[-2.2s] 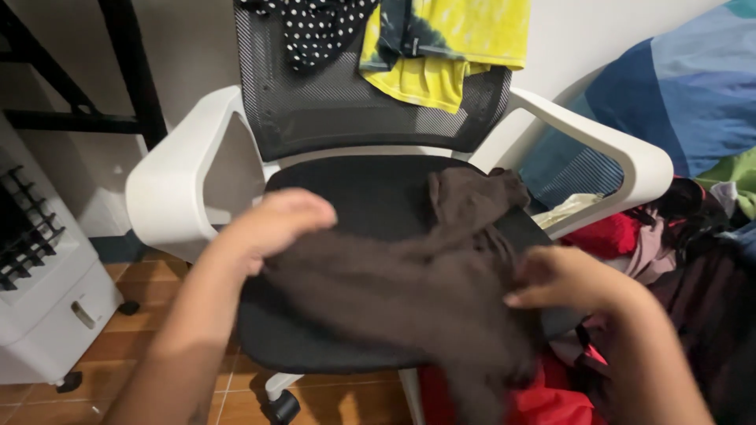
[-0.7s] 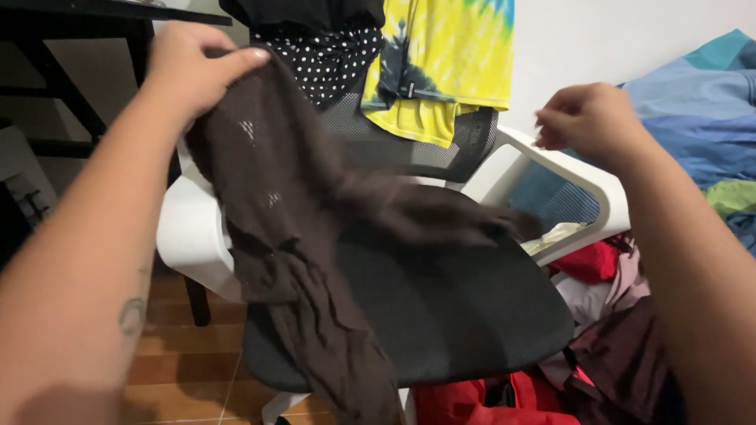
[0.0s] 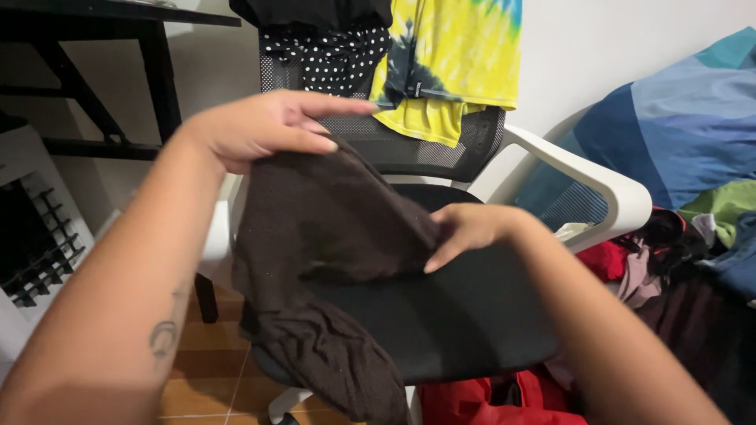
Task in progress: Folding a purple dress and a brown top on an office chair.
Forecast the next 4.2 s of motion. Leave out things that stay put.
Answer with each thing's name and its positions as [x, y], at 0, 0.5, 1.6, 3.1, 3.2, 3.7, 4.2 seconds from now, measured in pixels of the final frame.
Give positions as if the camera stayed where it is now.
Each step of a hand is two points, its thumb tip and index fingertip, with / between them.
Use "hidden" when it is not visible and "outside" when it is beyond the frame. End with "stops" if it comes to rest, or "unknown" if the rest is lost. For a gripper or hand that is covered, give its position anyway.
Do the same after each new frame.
brown knit top: [325, 224] [386, 169] [353, 206] [444, 211] [441, 233] [419, 233] [431, 259]
left hand: [327, 147]/[362, 107] [277, 119]/[317, 56] [291, 105]/[323, 77] [325, 159]/[291, 123] [340, 185]/[323, 162] [436, 272]/[446, 243] [395, 306]/[390, 303]
right hand: [424, 272]/[418, 249] [578, 128]/[570, 103] [457, 219]/[441, 226] [654, 125]/[665, 86] [592, 150]/[603, 129] [467, 253]/[487, 240] [476, 287]/[492, 291]

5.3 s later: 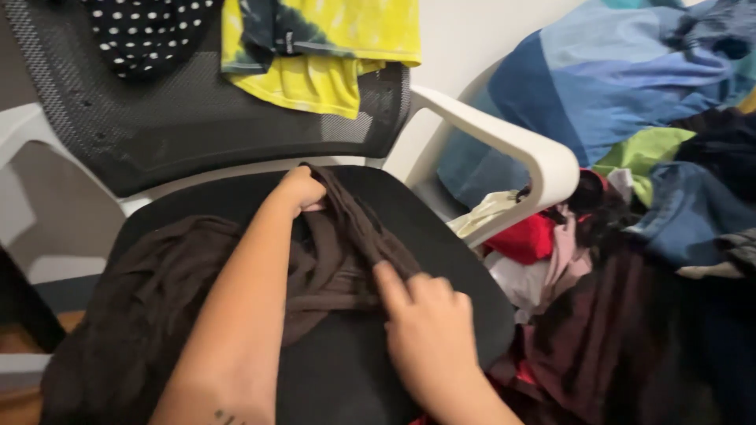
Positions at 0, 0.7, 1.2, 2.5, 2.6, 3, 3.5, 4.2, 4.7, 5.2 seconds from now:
brown knit top: [319, 266] [310, 293] [344, 303] [315, 272] [306, 263] [302, 282] [272, 285] [295, 311] [308, 286] [298, 300]
left hand: [318, 193]/[324, 187] [458, 419]/[476, 394] [386, 203]/[381, 215] [201, 249]/[207, 242] [209, 249]/[190, 228] [205, 240]/[196, 222] [105, 384]/[92, 390] [301, 244]/[277, 264] [222, 247]/[203, 233] [194, 282]/[186, 240]
right hand: [395, 318]/[382, 262] [440, 254]/[472, 192] [388, 369]/[385, 350] [212, 313]/[215, 286] [211, 356]/[203, 312] [205, 405]/[213, 367] [220, 373]/[176, 329] outside [283, 373]/[291, 311] [266, 396]/[261, 350]

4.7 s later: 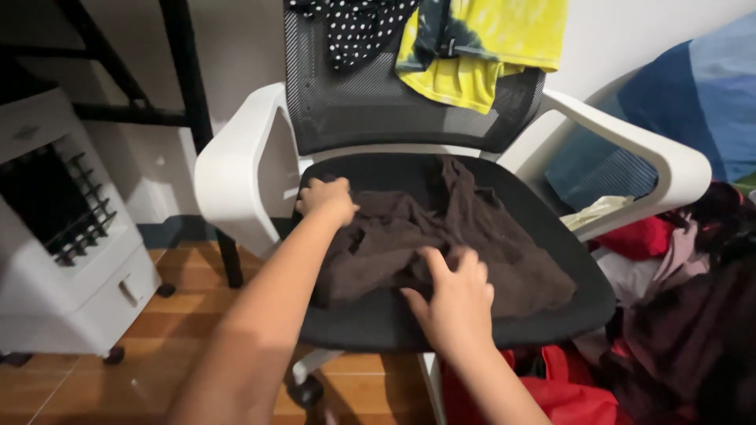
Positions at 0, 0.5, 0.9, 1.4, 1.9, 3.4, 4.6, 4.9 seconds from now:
brown knit top: [425, 242] [428, 244] [418, 253] [412, 248] [423, 249] [431, 248] [424, 253] [443, 257]
left hand: [356, 206]/[342, 194] [354, 220]/[352, 189] [295, 286]/[297, 267] [307, 251]/[310, 261] [351, 204]/[351, 204] [307, 156]/[298, 147] [313, 289]/[279, 242] [361, 249]/[343, 208]
right hand: [411, 295]/[423, 251] [399, 308]/[401, 274] [407, 316]/[415, 315] [387, 288]/[390, 276] [379, 276]/[378, 281] [361, 249]/[368, 240] [341, 376]/[356, 284] [336, 312]/[389, 240]

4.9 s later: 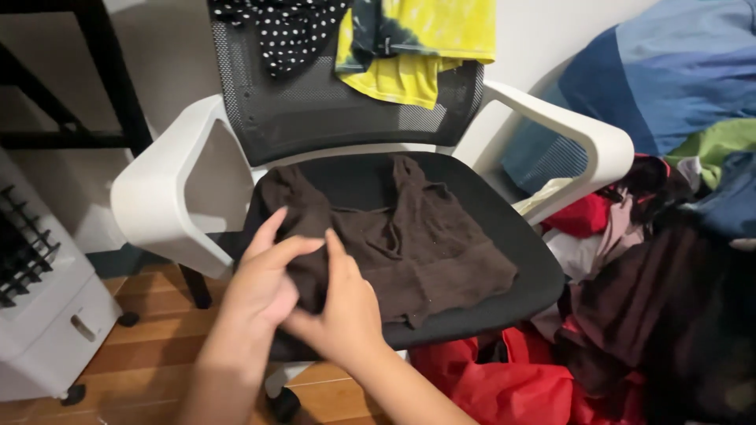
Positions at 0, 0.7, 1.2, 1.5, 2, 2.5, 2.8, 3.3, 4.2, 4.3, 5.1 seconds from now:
brown knit top: [390, 248] [418, 239] [434, 248] [432, 251] [430, 251] [424, 239] [425, 237] [419, 276] [418, 242] [424, 240] [417, 238]
left hand: [306, 247]/[291, 209] [380, 159]/[347, 131] [403, 159]/[383, 164] [397, 182]/[391, 178] [418, 174]/[436, 140] [426, 248]/[427, 226] [427, 341]/[432, 281] [370, 289]/[385, 296] [368, 233]/[367, 210] [384, 211]/[390, 180] [400, 224]/[361, 216]
right hand: [284, 312]/[334, 236] [433, 245]/[449, 246] [461, 290]/[469, 265] [457, 295]/[466, 273] [450, 301]/[532, 264] [443, 278]/[454, 239] [449, 351]/[458, 263] [495, 334]/[475, 292] [454, 213]/[471, 213] [452, 207]/[477, 180] [449, 229]/[477, 227]

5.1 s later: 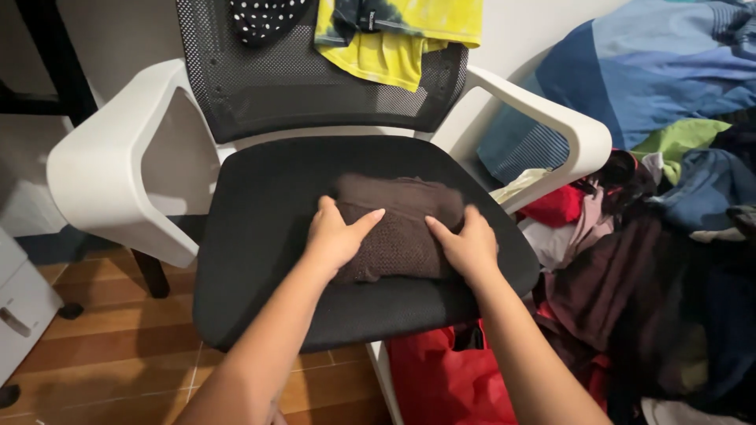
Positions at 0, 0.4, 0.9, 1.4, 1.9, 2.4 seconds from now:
left hand: [382, 216]/[339, 207] [364, 217]/[333, 202] [361, 212]/[342, 174] [366, 200]/[360, 168] [399, 221]/[369, 200] [351, 193]/[320, 219]
right hand: [430, 222]/[458, 221] [434, 195]/[448, 198] [432, 195]/[448, 169] [423, 177]/[428, 151] [408, 208]/[442, 188] [424, 231]/[421, 224]

